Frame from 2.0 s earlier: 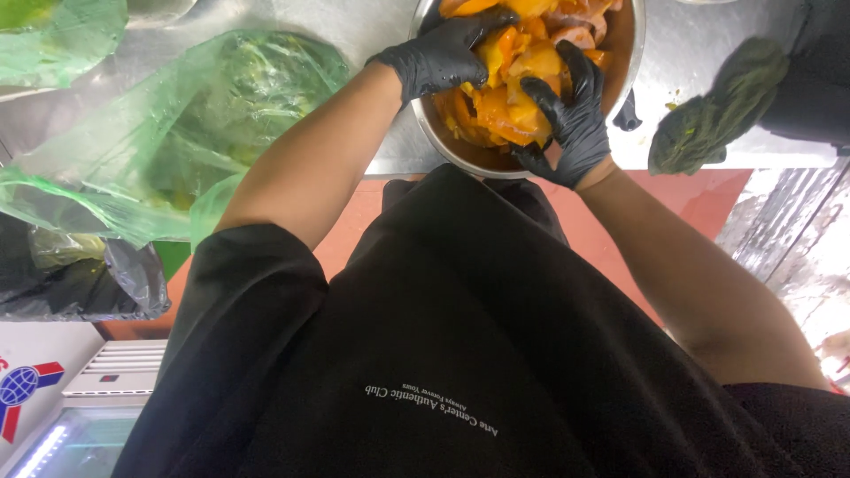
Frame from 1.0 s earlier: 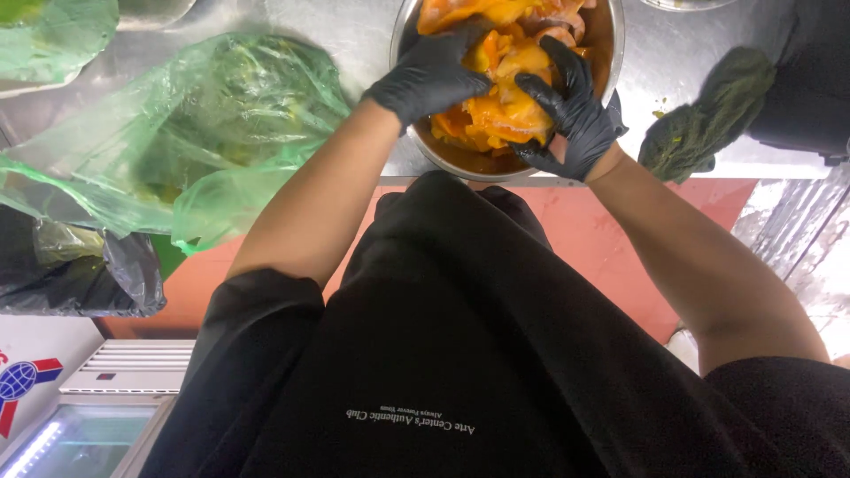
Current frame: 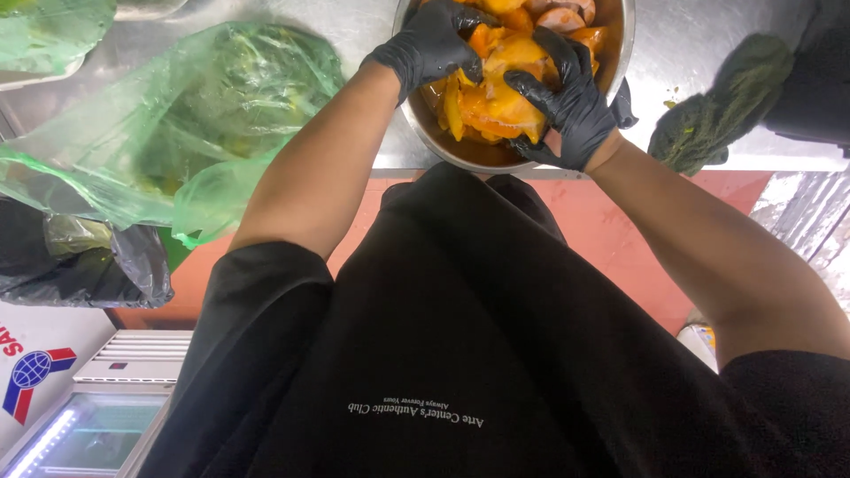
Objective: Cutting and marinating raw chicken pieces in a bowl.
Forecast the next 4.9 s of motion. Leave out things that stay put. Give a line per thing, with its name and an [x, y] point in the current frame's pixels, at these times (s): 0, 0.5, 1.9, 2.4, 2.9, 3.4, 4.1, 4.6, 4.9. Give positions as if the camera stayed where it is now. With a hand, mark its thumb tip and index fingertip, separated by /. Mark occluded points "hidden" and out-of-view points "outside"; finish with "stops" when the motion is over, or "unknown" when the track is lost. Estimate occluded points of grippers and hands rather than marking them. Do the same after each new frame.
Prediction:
large clump of orange marinated chicken: [505, 82] [502, 89] [539, 66] [542, 64] [535, 72] [539, 71] [619, 67] [619, 76] [651, 55]
left hand: [478, 79]/[489, 36] [478, 76]/[485, 30] [535, 102]/[502, 34] [521, 102]/[501, 41] [498, 110]/[486, 60] [493, 87]/[468, 67] [532, 66]/[532, 37] [546, 46]/[550, 28] [519, 71]/[516, 49]
right hand: [510, 131]/[509, 79] [508, 131]/[506, 84] [526, 138]/[540, 36] [551, 123]/[545, 32] [555, 126]/[556, 18] [573, 113]/[551, 12] [688, 114]/[670, 18] [672, 151]/[686, 26] [747, 82]/[705, 36]

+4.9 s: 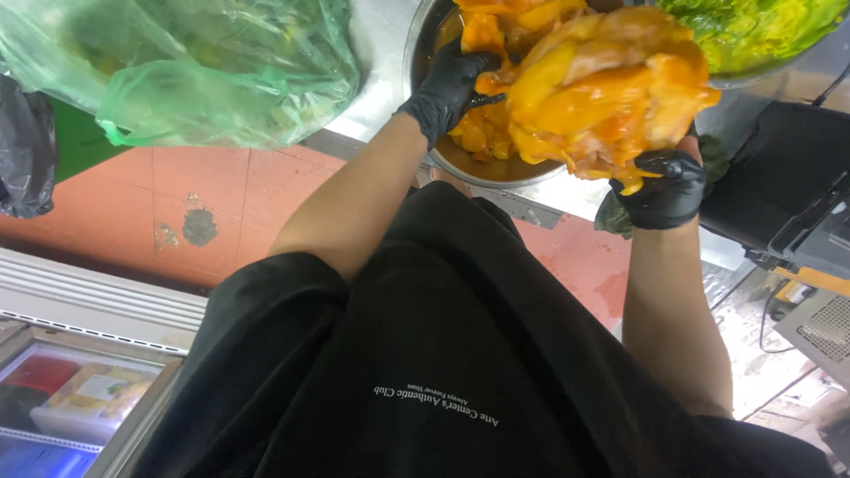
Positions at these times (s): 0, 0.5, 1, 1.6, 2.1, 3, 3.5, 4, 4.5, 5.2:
large clump of orange marinated chicken: [608, 93] [581, 104] [567, 90] [553, 90] [553, 93] [588, 93] [578, 115] [594, 94] [587, 95] [537, 85]
left hand: [495, 64]/[499, 44] [526, 74]/[524, 59] [526, 65]/[527, 56] [504, 77]/[528, 80] [499, 96]/[514, 101] [505, 110]/[521, 33] [521, 99]/[543, 49] [518, 127]/[510, 71] [524, 116]/[537, 108] [497, 127]/[473, 18]
right hand: [671, 142]/[652, 94] [630, 150]/[639, 88] [580, 151]/[630, 67] [546, 165]/[603, 64] [551, 178]/[614, 71] [615, 156]/[649, 86] [601, 184]/[642, 81] [624, 168]/[642, 86] [599, 172]/[641, 89] [581, 137]/[602, 41]

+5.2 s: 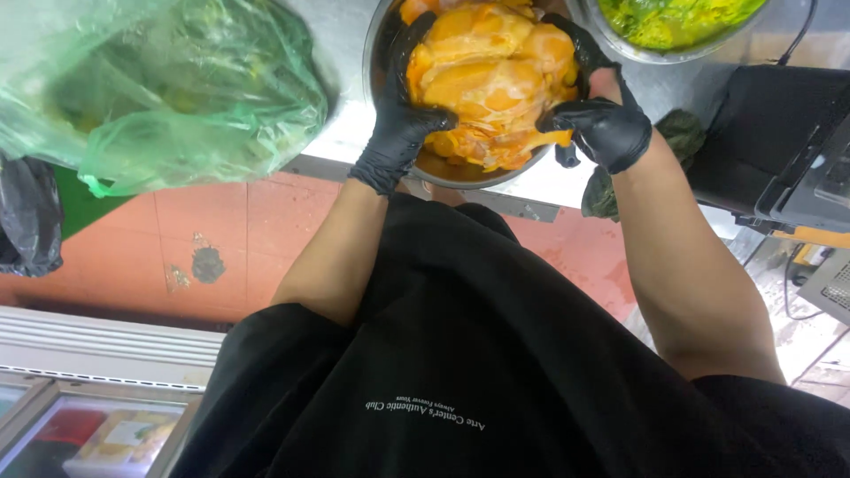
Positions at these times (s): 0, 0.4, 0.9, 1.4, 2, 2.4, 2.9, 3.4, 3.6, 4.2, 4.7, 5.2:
large clump of orange marinated chicken: [491, 82] [487, 76] [485, 72] [633, 76] [686, 114] [688, 117] [676, 113] [565, 75] [526, 58] [496, 36] [496, 36] [474, 6]
small loose orange marinated chicken pieces: hidden hidden hidden [493, 99] [494, 125] [500, 128] [498, 115] [451, 110] [436, 107] [424, 93] [429, 97] [449, 110]
left hand: [461, 127]/[420, 29] [453, 110]/[427, 19] [442, 101]/[428, 16] [510, 47]/outside [541, 90]/[541, 45] [538, 118]/[577, 84] [496, 129]/[519, 112] [452, 167]/[464, 152] [419, 144]/[436, 137] [404, 72]/[425, 32] [424, 46]/[433, 7] [437, 68]/[435, 6]
right hand: [541, 126]/[547, 32] [533, 129]/[540, 30] [524, 122]/[534, 22] [681, 131]/[649, 97] [693, 193]/[696, 142] [697, 195]/[694, 148] [689, 180]/[697, 138] [602, 133]/[632, 64] [554, 109]/[586, 36] [561, 98]/[604, 43] [599, 94]/[581, 72] [477, 58]/outside

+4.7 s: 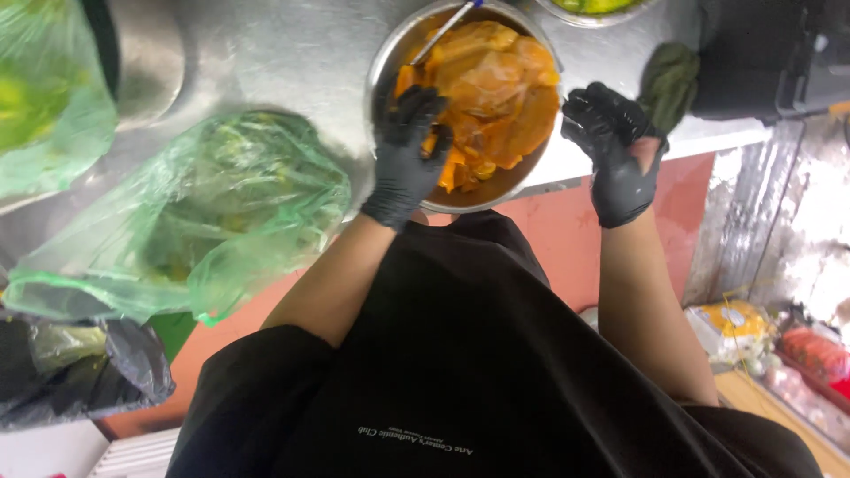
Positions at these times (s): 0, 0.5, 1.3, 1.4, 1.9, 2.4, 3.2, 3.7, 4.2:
large clump of orange marinated chicken: [491, 90] [474, 83] [515, 94] [517, 91] [519, 102] [537, 112] [537, 112] [537, 112] hidden
small loose orange marinated chicken pieces: [449, 154] [469, 154] [469, 154] [469, 154] [469, 154] [469, 154] [469, 154] [469, 154] hidden
left hand: [440, 129]/[439, 98] [456, 137]/[437, 94] [472, 144]/[444, 107] [473, 147]/[442, 110] [477, 141]/[433, 102] [476, 152]/[444, 116] [423, 114]/[471, 87] [535, 145]/[568, 145] [684, 423]/[701, 428]
right hand: [620, 106]/[590, 88] [489, 116]/[506, 44] [504, 127]/[519, 47] [507, 129]/[523, 48] [507, 126]/[518, 45] [583, 81]/[572, 45] [655, 167]/[620, 144] [759, 379]/[740, 333] outside

